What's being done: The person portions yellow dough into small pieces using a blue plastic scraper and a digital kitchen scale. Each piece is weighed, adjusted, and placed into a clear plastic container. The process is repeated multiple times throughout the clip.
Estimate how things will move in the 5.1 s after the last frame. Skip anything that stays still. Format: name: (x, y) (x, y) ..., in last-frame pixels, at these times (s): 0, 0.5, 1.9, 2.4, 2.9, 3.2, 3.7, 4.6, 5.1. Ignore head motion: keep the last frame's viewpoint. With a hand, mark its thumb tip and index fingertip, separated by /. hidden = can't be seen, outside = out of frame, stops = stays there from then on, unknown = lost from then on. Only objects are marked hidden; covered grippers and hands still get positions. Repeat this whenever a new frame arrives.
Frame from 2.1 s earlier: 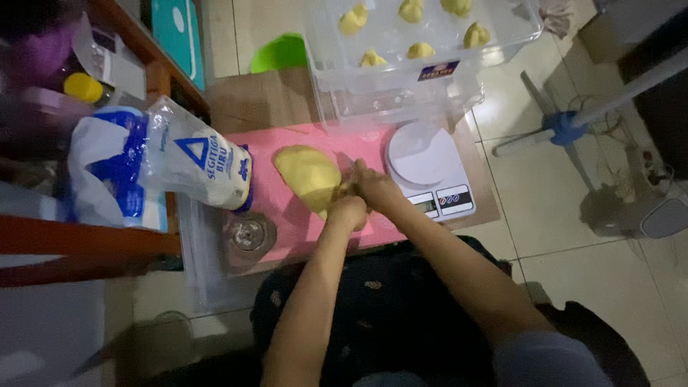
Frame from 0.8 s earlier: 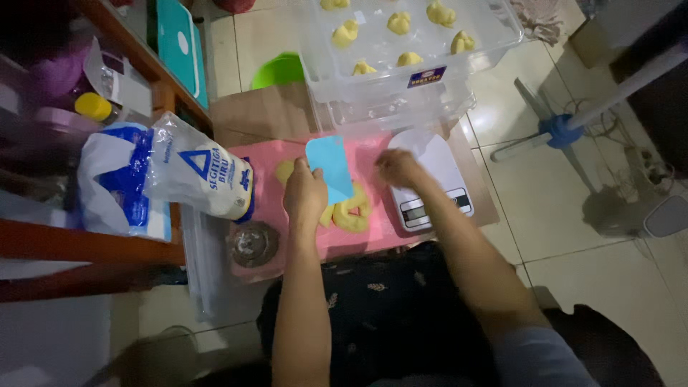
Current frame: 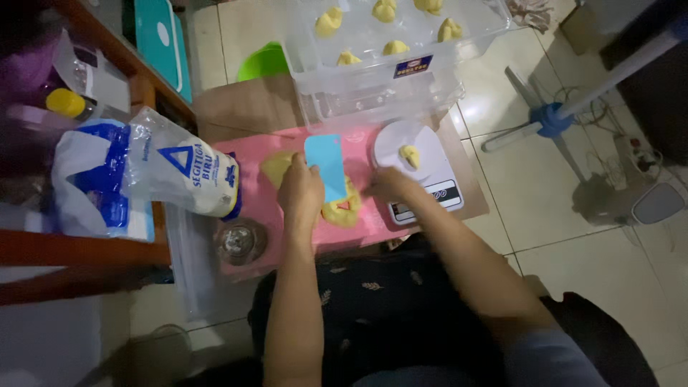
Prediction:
blue plastic dough scraper: (326, 167) (323, 162) (357, 187) (343, 186) (346, 158) (328, 163) (335, 167) stops
left hand: (314, 168)/(307, 164) (309, 166)/(302, 166) (339, 207)/(341, 207) (333, 208)/(333, 208) (337, 176)/(326, 174) (318, 176)/(311, 167) (323, 177)/(317, 168) stops
right hand: (364, 197)/(370, 198) (370, 168)/(370, 165) (353, 192)/(361, 177) (340, 183)/(345, 166) (353, 138)/(356, 159) (368, 201)/(371, 200) (413, 147)/(412, 145) (423, 123)/(419, 120) (415, 126)/(412, 125)

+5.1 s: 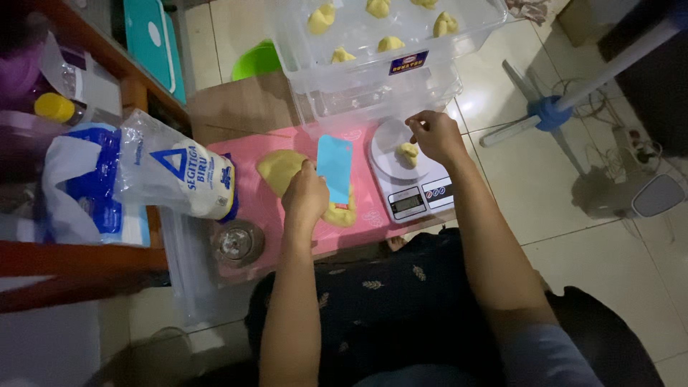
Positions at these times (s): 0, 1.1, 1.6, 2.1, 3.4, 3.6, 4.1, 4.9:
blue plastic dough scraper: (334, 169) (358, 187) (374, 192) (362, 200) (335, 177) (304, 163) (310, 163) (315, 165)
strip of yellow dough: (341, 215) (329, 206) (331, 203) (329, 207) stops
left hand: (320, 176)/(315, 171) (331, 234)/(322, 221) (317, 213)/(315, 213) (321, 211)/(320, 213) (310, 181)/(311, 183) (286, 165)/(284, 164) (292, 167)/(287, 164) (295, 167)/(289, 162)
right hand: (412, 123)/(409, 122) (364, 186)/(364, 184) (375, 186)/(374, 180) (367, 197)/(365, 195) (356, 179)/(360, 163) (346, 214)/(348, 203) (395, 154)/(397, 148) (436, 108)/(434, 115)

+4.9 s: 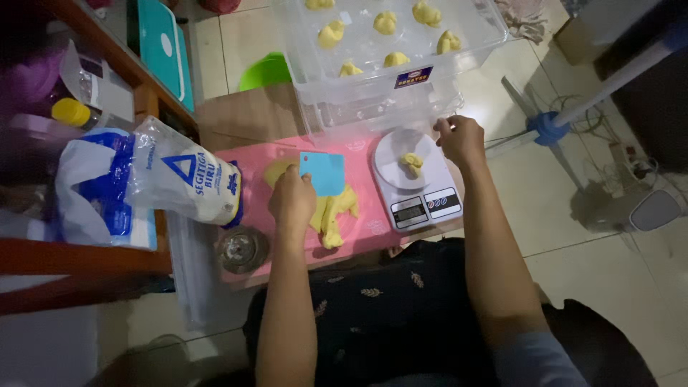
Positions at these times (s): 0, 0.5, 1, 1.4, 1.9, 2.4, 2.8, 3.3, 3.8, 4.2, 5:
blue plastic dough scraper: (323, 173) (325, 172) (325, 174) (328, 174) (348, 177) (367, 176) (366, 175) (346, 170) (357, 183) (350, 184) (362, 184)
small yellow dough portion: (412, 164) (412, 164) (412, 164) (411, 165) (366, 2) outside outside hidden hidden hidden hidden
left hand: (303, 174)/(297, 170) (306, 174)/(300, 172) (308, 174)/(303, 175) (310, 175)/(304, 172) (330, 176)/(327, 172) (344, 188)/(351, 181) (345, 182)/(351, 180) (327, 173)/(322, 173) (331, 204)/(333, 191) (343, 211)/(345, 184) (323, 201)/(321, 208)
right hand: (440, 121)/(438, 127) (435, 128)/(434, 132) (420, 136)/(420, 128) (409, 164)/(403, 163) (382, 14)/outside outside outside (353, 80)/(340, 93) (356, 186)/(362, 164) (344, 200)/(352, 189) (366, 188)/(369, 161)

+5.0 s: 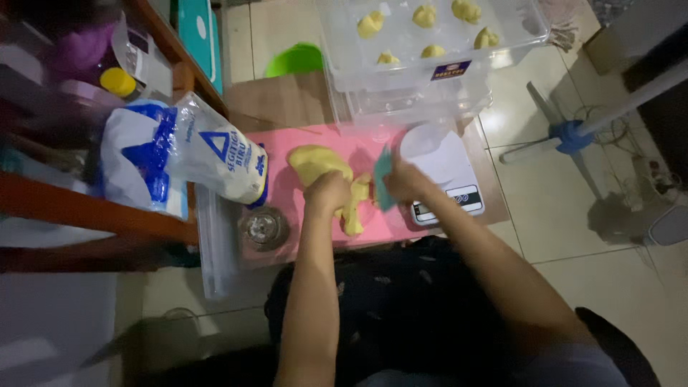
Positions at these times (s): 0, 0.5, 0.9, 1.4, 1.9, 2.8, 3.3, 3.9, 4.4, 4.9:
blue plastic dough scraper: (384, 178) (343, 165) (347, 170) (353, 177) (353, 176) (355, 176) (353, 174) (361, 177) (396, 203) (390, 204)
small yellow dough portion: hidden (375, 190) (383, 189) (427, 156) (433, 157) (433, 157) (405, 173) (379, 199) stops
left hand: (348, 191)/(344, 198) (333, 157)/(323, 156) (335, 160)/(328, 159) (342, 166)/(334, 165) (342, 164)/(334, 166) (345, 166)/(337, 164) (343, 164)/(335, 163) (351, 166)/(342, 164) (362, 175)/(350, 172) (361, 176)/(351, 174)
right hand: (387, 183)/(392, 156) (365, 203)/(367, 181) (389, 190)/(394, 185) (433, 155)/(444, 148) (476, 127)/(473, 122) (448, 142)/(449, 138) (406, 173)/(398, 171) (379, 154)/(376, 164) (392, 188)/(391, 182) (379, 196)/(377, 190)

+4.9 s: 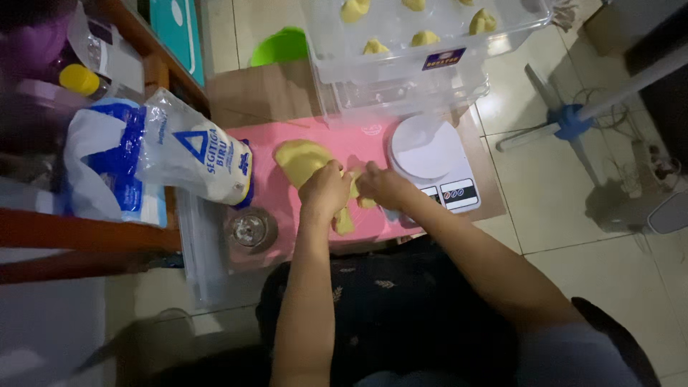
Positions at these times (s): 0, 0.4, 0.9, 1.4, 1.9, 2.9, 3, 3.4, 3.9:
blue plastic dough scraper: (383, 199) (370, 169) (357, 138) (342, 135) (350, 146) (351, 149) (351, 150) (374, 152) (388, 153)
small yellow dough portion: (367, 201) (367, 201) (367, 201) (374, 180) (423, 152) stops
left hand: (349, 174)/(340, 172) (352, 174)/(343, 173) (340, 156)/(336, 161) (325, 150)/(322, 151) (335, 160)/(330, 161) (336, 161)/(332, 162) (333, 159)/(330, 161) (355, 162)/(349, 163) (347, 177)/(343, 180)
right hand: (372, 191)/(369, 185) (370, 158)/(373, 150) (384, 117)/(368, 135) (370, 179)/(376, 180) (419, 149)/(428, 144) (450, 114)/(447, 121) (449, 115)/(447, 120) (385, 152)/(384, 152) (390, 148)/(397, 145)

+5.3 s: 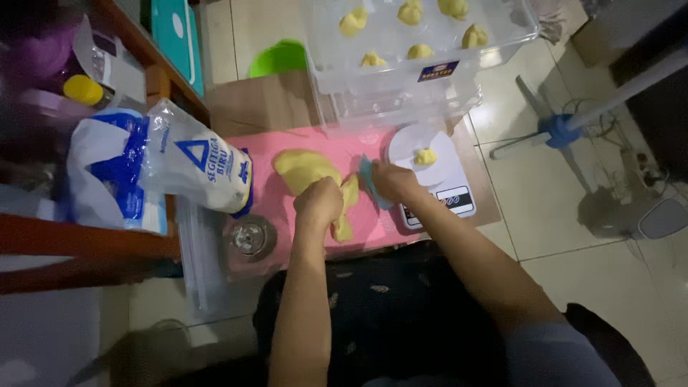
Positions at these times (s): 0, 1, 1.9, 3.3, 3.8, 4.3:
blue plastic dough scraper: (374, 181) (339, 168) (343, 170) stops
left hand: (336, 194)/(334, 198) (330, 169)/(321, 171) (334, 171)/(324, 173) (332, 167)/(322, 169) (334, 168)/(325, 170) (336, 171)/(328, 174)
right hand: (380, 181)/(377, 167) (355, 207)/(358, 202) (444, 146)/(445, 144) (442, 141)/(443, 137) (439, 142)/(441, 137) (422, 169)/(421, 159)

